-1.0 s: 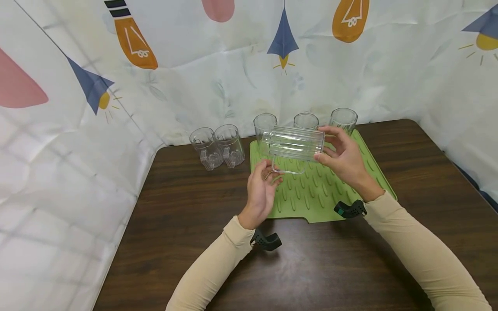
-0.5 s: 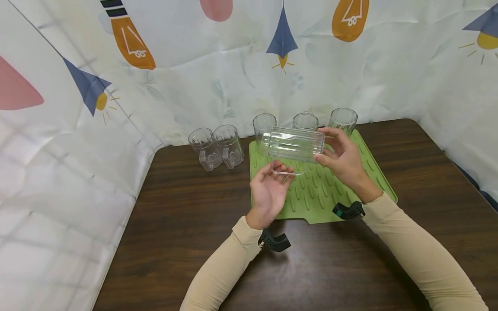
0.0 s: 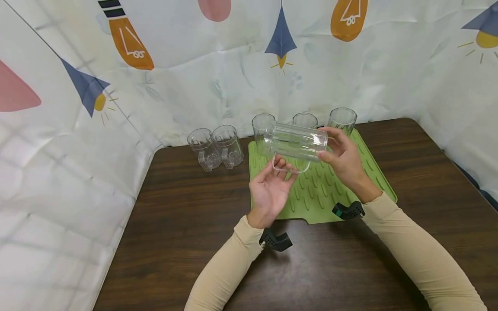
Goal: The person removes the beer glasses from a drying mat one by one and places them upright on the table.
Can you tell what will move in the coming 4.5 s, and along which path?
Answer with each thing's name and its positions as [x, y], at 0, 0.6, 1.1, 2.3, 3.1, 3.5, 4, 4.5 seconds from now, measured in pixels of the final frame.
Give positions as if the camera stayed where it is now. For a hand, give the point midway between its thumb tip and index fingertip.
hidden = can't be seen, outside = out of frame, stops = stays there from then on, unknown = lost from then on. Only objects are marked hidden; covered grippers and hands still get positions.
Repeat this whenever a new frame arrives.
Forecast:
clear glass beer mug: [297, 143] [298, 142] [297, 142] [288, 145] [268, 151] [258, 151] [237, 152] [210, 142]
left hand: [268, 160] [271, 160] [272, 161] [270, 168] [256, 171] [245, 173] [226, 175] [198, 164]
right hand: [313, 142] [314, 141] [314, 141] [333, 133] [364, 142] [367, 158] [368, 172] [363, 183]

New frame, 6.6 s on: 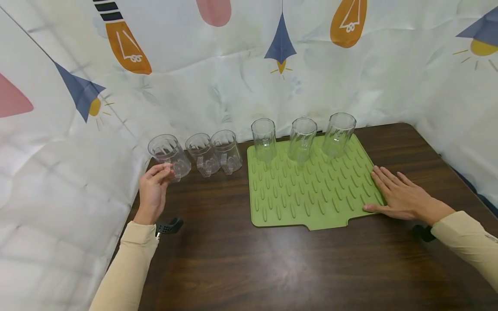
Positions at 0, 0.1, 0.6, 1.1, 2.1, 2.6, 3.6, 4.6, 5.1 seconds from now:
left hand: [159, 166] [160, 166] [165, 165] [167, 166] [157, 166] [149, 157] [193, 140] [244, 141] [252, 144]

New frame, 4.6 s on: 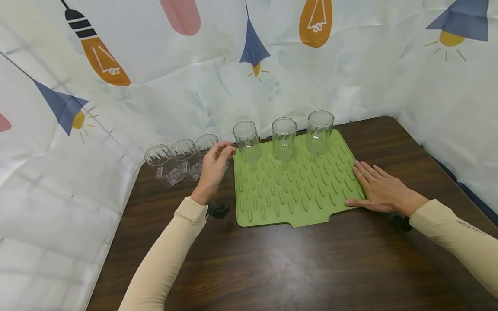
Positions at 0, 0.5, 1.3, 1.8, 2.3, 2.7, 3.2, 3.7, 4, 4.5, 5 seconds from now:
left hand: [223, 144] [232, 147] [239, 148] [244, 149] [245, 151] [245, 153] [243, 153] [240, 153] [240, 153] [242, 155] [243, 157]

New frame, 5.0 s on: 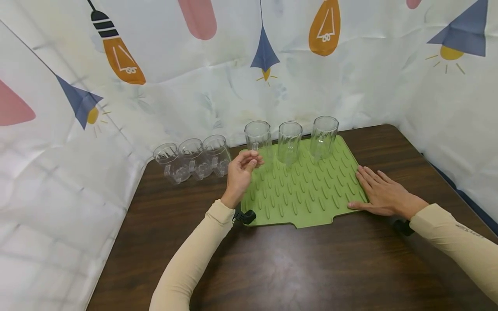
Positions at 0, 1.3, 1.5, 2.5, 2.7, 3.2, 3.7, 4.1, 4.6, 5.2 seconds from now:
clear glass beer mug: [260, 144] [272, 151] [270, 151] [265, 145] [265, 146] [271, 150] [277, 155] [280, 158] stops
left hand: [251, 157] [260, 169] [259, 169] [252, 173] [252, 174] [263, 174] [271, 180] [276, 184] [276, 186] [276, 188]

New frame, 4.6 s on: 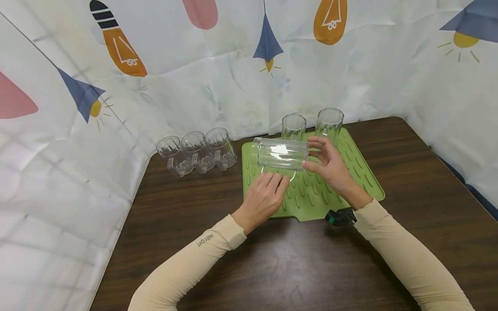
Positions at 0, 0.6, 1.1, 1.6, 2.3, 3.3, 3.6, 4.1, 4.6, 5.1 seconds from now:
clear glass beer mug: [281, 154] [281, 155] [282, 153] [288, 146] [291, 140] [289, 139] [288, 139] [287, 140] [284, 141] [278, 145]
left hand: [278, 181] [279, 182] [275, 180] [265, 169] [257, 160] [260, 156] [259, 154] [259, 154] [263, 157] [264, 161]
right hand: [299, 151] [294, 156] [296, 154] [302, 146] [306, 142] [303, 143] [304, 143] [303, 143] [307, 144] [324, 143]

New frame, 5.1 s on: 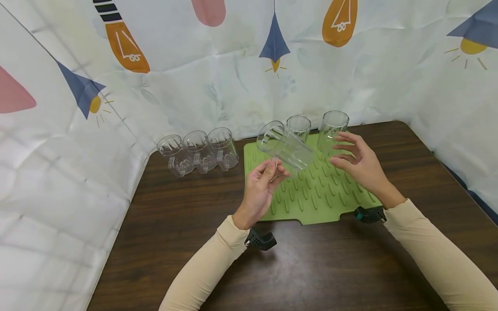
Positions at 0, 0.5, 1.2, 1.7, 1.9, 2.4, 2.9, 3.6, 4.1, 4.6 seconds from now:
clear glass beer mug: [286, 147] [276, 152] [254, 160] [235, 167] [230, 171] [216, 177] [198, 181] [177, 182] [172, 181] [172, 181]
left hand: [271, 163] [263, 168] [242, 175] [223, 183] [218, 186] [205, 191] [186, 195] [165, 194] stops
right hand: [331, 146] [352, 156] [364, 174] [355, 184] [354, 186] [353, 189] unknown

